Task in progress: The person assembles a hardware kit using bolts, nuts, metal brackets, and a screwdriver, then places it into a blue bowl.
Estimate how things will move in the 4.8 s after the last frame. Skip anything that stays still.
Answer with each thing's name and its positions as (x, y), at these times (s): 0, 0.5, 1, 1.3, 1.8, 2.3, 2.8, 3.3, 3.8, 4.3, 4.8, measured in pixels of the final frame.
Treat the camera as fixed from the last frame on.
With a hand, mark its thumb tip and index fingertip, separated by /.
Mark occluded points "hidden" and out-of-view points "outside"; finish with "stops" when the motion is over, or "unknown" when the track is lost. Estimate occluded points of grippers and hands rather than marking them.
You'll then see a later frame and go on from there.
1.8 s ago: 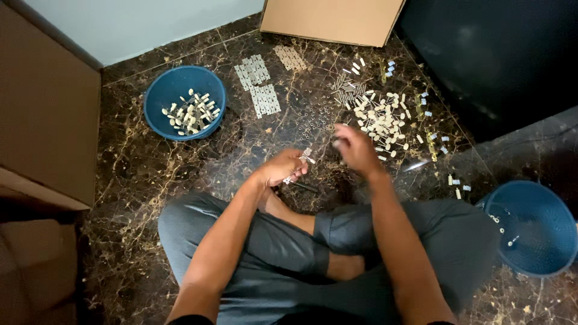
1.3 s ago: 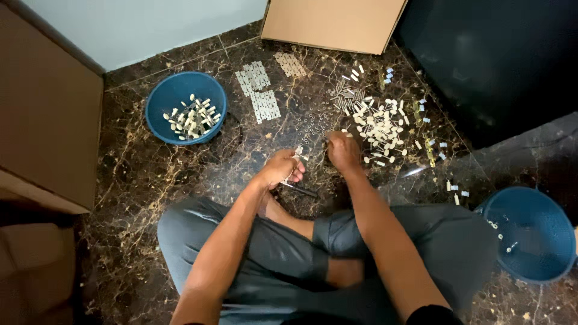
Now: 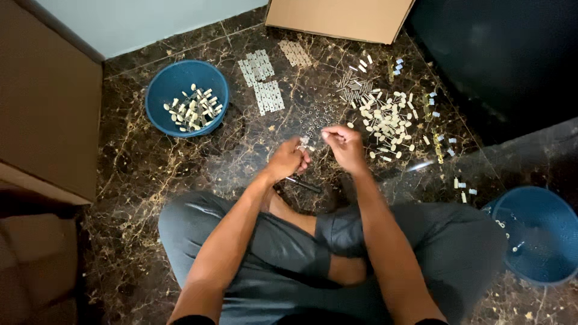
black-handled screwdriver: (305, 185) (305, 185) (305, 185) (305, 185) (305, 185) (305, 185) (305, 185) (300, 182) (313, 174) (324, 122) (318, 122)
small metal nut: (323, 133) (308, 139) (307, 140) (308, 141) (306, 146) (305, 144) (307, 144) (306, 140) (305, 137) (305, 135) hidden
left hand: (302, 150)/(306, 146) (302, 149)/(309, 147) (302, 148)/(306, 142) (304, 150)/(311, 149) (305, 155)/(310, 158) (306, 155)/(309, 157) (306, 153)/(310, 154) (306, 148)/(310, 148) stops
right hand: (324, 136)/(322, 133) (310, 144)/(307, 141) (310, 145)/(307, 141) (312, 144)/(309, 140) (311, 147)/(306, 146) (311, 144)/(304, 141) (315, 136)/(310, 136) (297, 190)/(298, 178) (317, 179)/(311, 171) (337, 118)/(318, 125) (324, 119)/(311, 128)

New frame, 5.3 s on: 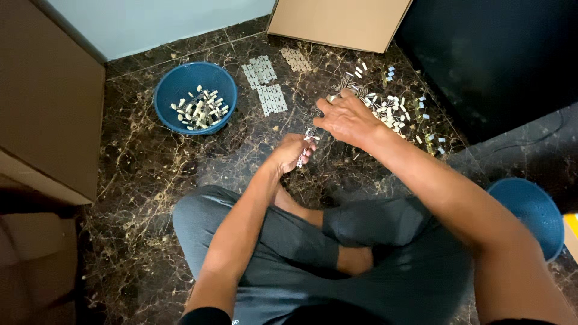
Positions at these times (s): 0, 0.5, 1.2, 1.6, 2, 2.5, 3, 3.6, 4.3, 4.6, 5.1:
black-handled screwdriver: (324, 119) (312, 118) (312, 118) (313, 117) (308, 117) (316, 113) stops
right hand: (326, 118)/(321, 124) (314, 127)/(318, 133) (310, 124)/(313, 130) (317, 127)/(323, 133) (308, 125)/(314, 129) (318, 127)/(311, 120) (313, 117)/(317, 123) (313, 118)/(310, 119) (310, 119)/(310, 121) (309, 119)/(309, 119) (312, 123)/(315, 123)

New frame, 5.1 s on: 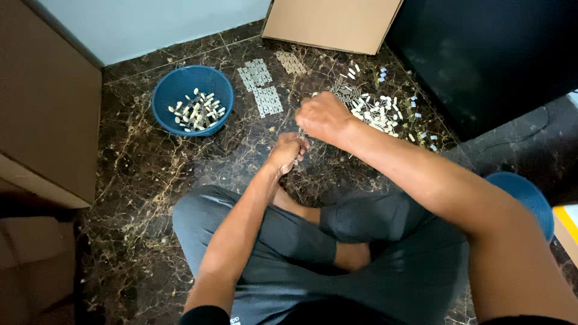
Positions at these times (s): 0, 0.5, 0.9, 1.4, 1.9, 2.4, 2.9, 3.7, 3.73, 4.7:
metal bracket assembly with cream-headed bolt: (301, 145) (301, 144) (297, 134) (289, 128) (286, 126) (293, 134) (304, 133) (297, 131) (298, 131) (313, 138)
black-handled screwdriver: (309, 113) (307, 113) (306, 117) (307, 117) (319, 122) (322, 175) (320, 176) (318, 177) (318, 177) (325, 177)
left hand: (303, 141)/(309, 147) (301, 141)/(307, 147) (296, 138)/(303, 136) (288, 133)/(289, 124) (287, 133)/(285, 126) (297, 129)/(293, 124) (308, 129)/(313, 121) (296, 117)/(305, 117) (296, 118)/(305, 117) (310, 128)/(317, 128)
right hand: (308, 122)/(310, 122) (307, 117)/(308, 121) (311, 126)/(317, 130) (307, 129)/(311, 129) (326, 130)/(319, 129) (324, 177)/(321, 170) (318, 179)/(319, 168) (314, 182)/(317, 168) (314, 182)/(317, 168) (395, 121)/(391, 118)

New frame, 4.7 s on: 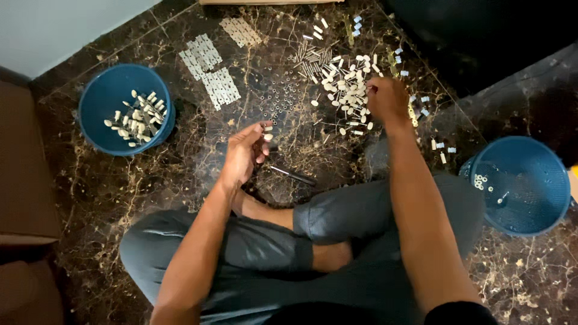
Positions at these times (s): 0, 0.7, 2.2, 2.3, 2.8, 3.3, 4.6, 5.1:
bolt with cream plastic head: hidden hidden hidden hidden hidden (356, 80) (294, 136) (283, 148)
left hand: (258, 129)/(267, 125) (264, 129)/(268, 124) (265, 135)/(269, 124) (265, 138)/(269, 125) (270, 142)/(271, 122) (268, 139)/(265, 118) (270, 144)/(273, 129) (280, 153)/(282, 138)
right hand: (371, 91)/(365, 87) (366, 92)/(358, 87) (355, 93)/(351, 89) (353, 92)/(352, 92) (349, 92)/(351, 92) (358, 82)/(357, 80) (301, 143)/(297, 132) (285, 149)/(283, 142)

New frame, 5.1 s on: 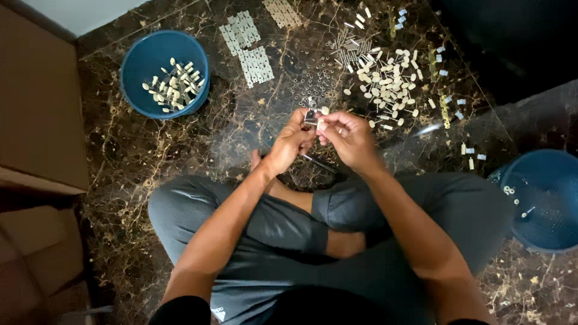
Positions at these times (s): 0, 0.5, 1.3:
left hand: (313, 131)/(317, 116) (309, 134)/(312, 121) (299, 129)/(307, 127)
right hand: (319, 126)/(318, 119) (318, 130)/(318, 126) (311, 133)/(308, 130)

